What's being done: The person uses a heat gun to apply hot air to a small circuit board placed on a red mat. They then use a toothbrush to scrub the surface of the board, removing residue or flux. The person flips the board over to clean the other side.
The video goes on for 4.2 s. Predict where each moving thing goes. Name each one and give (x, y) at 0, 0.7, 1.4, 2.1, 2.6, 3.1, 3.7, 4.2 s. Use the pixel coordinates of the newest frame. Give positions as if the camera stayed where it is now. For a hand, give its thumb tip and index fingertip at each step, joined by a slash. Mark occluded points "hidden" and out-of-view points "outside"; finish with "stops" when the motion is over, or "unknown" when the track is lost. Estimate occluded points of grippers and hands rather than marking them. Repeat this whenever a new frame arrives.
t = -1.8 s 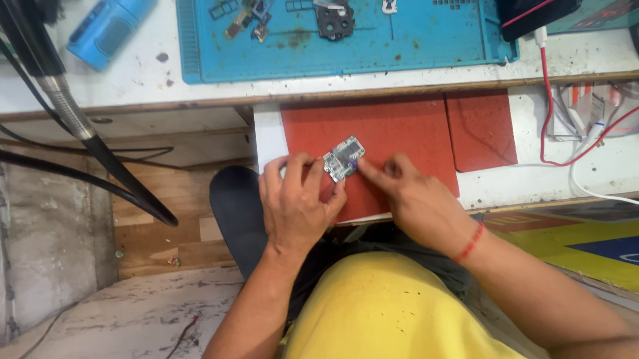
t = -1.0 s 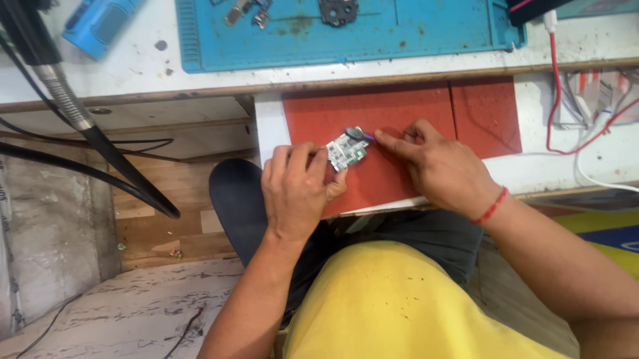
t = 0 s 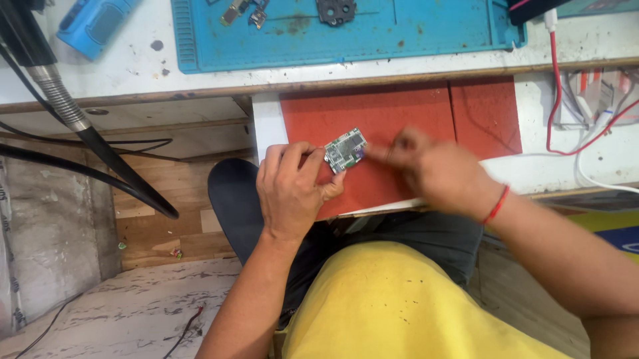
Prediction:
purple toothbrush: (360, 153) (362, 166) (353, 162) (349, 160) (360, 163) (340, 149) (355, 153) (356, 137)
right hand: (405, 168)/(366, 148) (407, 195)/(370, 164) (394, 199)/(360, 162) (393, 187)/(355, 157) (402, 188)/(365, 158) (384, 177)/(348, 149) (399, 175)/(363, 146) (394, 163)/(364, 134)

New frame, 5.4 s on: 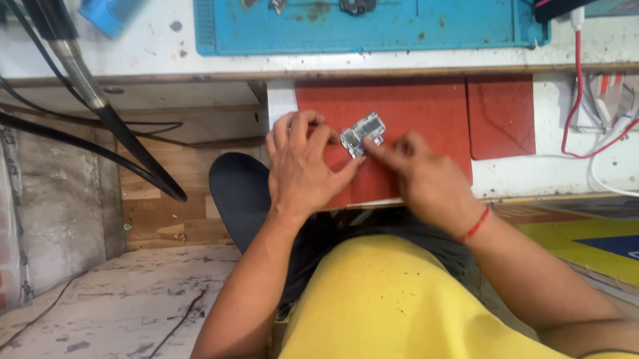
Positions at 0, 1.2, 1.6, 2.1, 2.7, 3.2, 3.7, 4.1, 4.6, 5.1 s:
purple toothbrush: (362, 144) (383, 129) (367, 157) (374, 140) (366, 149) (365, 157) (367, 148) (370, 142) (365, 156) (370, 157)
right hand: (403, 167)/(368, 141) (418, 160)/(390, 125) (415, 184)/(371, 150) (413, 166)/(380, 136) (406, 177)/(372, 144) (406, 190)/(371, 154) (403, 180)/(372, 148) (408, 177)/(377, 136) (406, 184)/(371, 153) (412, 182)/(376, 152)

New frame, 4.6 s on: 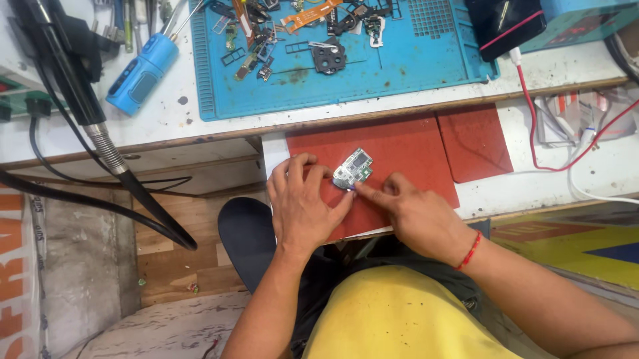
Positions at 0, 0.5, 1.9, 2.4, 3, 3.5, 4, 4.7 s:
purple toothbrush: (352, 187) (357, 188) (360, 186) (367, 170) (358, 179) (344, 182) (359, 189) (353, 189)
left hand: (350, 196)/(327, 179) (351, 198)/(327, 176) (352, 195)/(330, 177) (352, 195)/(334, 171) (352, 193)/(332, 169) (348, 192)/(328, 161) (351, 196)/(332, 169) (348, 199)/(329, 184)
right hand: (392, 209)/(358, 185) (398, 207)/(362, 183) (397, 207)/(364, 180) (399, 194)/(373, 167) (396, 202)/(362, 174) (389, 203)/(353, 177) (397, 218)/(363, 186) (394, 216)/(358, 187)

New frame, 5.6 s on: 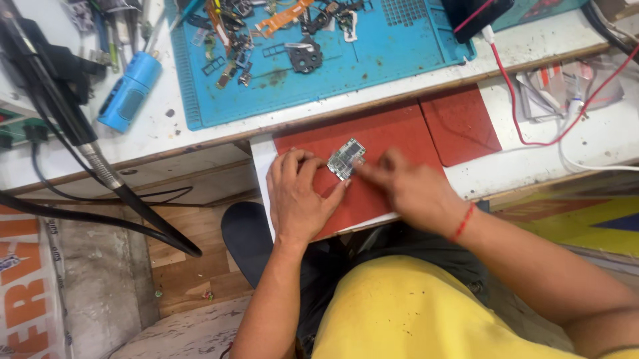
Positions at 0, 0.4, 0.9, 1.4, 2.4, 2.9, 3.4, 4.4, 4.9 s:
purple toothbrush: (352, 166) (360, 147) (354, 151) (360, 157) (356, 161) (349, 172) (342, 168) (350, 180) (349, 179)
right hand: (392, 188)/(356, 160) (398, 171)/(368, 141) (392, 180)/(362, 150) (391, 177)/(363, 149) (390, 179)/(360, 155) (386, 193)/(355, 169) (384, 190)/(350, 163) (391, 201)/(355, 177) (393, 196)/(355, 173)

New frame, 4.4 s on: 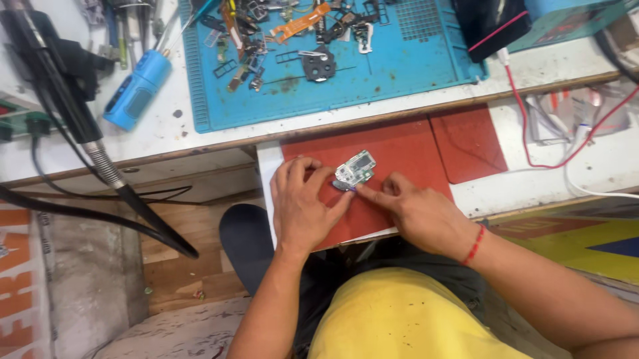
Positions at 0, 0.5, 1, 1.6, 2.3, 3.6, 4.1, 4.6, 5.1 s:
purple toothbrush: (352, 188) (351, 187) (358, 180) (366, 173) (363, 157) (357, 178) (373, 151) (370, 150) (368, 154)
right hand: (393, 211)/(358, 186) (395, 206)/(358, 182) (398, 204)/(366, 177) (402, 196)/(372, 169) (404, 178)/(370, 152) (393, 205)/(362, 177) (408, 177)/(381, 148) (394, 172)/(375, 150) (390, 174)/(372, 153)

